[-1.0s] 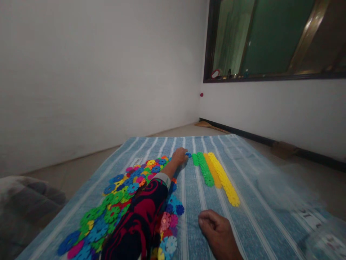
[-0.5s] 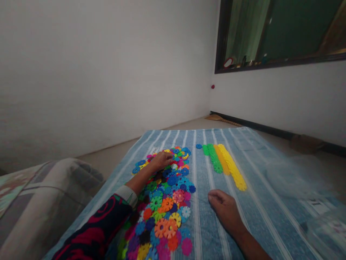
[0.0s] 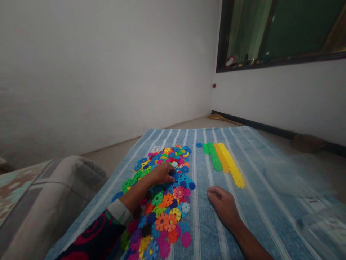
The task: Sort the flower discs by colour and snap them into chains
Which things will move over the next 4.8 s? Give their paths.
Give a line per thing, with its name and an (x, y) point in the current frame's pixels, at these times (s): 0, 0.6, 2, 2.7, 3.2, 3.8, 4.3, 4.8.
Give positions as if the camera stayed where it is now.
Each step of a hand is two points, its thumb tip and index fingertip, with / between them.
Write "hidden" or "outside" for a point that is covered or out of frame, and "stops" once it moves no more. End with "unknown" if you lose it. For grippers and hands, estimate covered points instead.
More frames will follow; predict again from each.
left hand: (172, 180)/(171, 178) (169, 181)/(172, 179) (194, 142)/(193, 142) (173, 177)/(172, 178) (173, 182)/(170, 180) (173, 177)/(169, 175) (173, 187)/(170, 184) (172, 190)/(173, 189)

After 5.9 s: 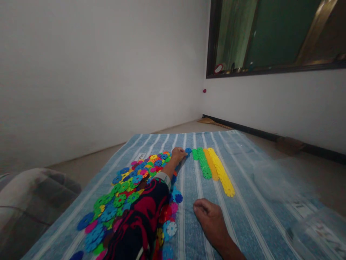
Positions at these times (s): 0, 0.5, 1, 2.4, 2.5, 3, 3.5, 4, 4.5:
blue flower disc: hidden hidden hidden hidden hidden hidden hidden (158, 182) (172, 168)
left hand: (189, 154)/(186, 155) (188, 153)/(188, 149) (185, 153)/(186, 149) (150, 181)/(150, 182) (151, 184)/(150, 184) (152, 187)/(152, 184) (156, 183)/(158, 178) (155, 185)/(155, 182) unknown

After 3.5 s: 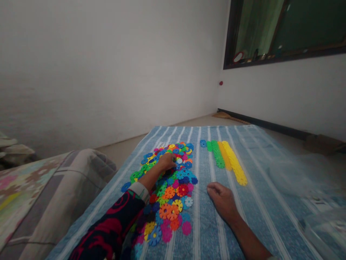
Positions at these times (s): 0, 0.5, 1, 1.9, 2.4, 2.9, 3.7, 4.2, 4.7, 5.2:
blue flower disc: hidden (176, 164) (188, 155) (203, 142) (203, 143) stops

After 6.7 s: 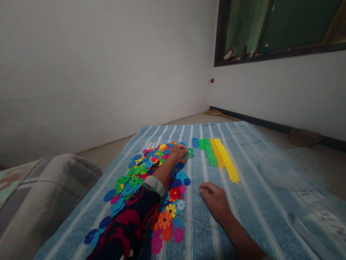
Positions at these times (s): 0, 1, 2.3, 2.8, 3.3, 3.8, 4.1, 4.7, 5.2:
green flower disc: (190, 152) (196, 145) hidden (212, 160) (213, 164) stops
left hand: (187, 152)/(186, 153) (193, 147)/(193, 144) unknown

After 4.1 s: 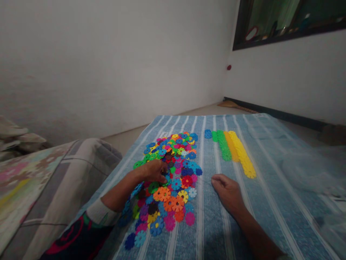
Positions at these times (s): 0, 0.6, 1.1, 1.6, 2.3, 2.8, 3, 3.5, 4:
blue flower disc: hidden hidden hidden (168, 174) (203, 137) (207, 134) stops
left hand: (163, 180)/(165, 176) (161, 180)/(164, 180) (158, 185)/(162, 184) (163, 182)/(162, 180) (201, 137)/(199, 138) (203, 135)/(202, 132) stops

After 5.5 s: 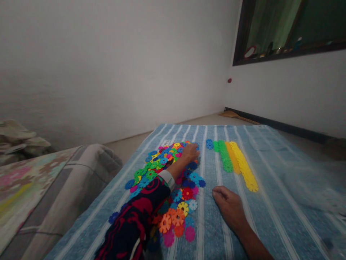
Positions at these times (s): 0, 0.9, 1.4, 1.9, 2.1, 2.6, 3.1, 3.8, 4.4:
left hand: (197, 152)/(197, 150) (158, 186)/(161, 176) (157, 185)/(160, 179) (157, 185)/(161, 178) (156, 185)/(161, 178) (157, 185)/(161, 179) (161, 188)/(164, 184) (162, 188)/(163, 189) (155, 188)/(160, 186)

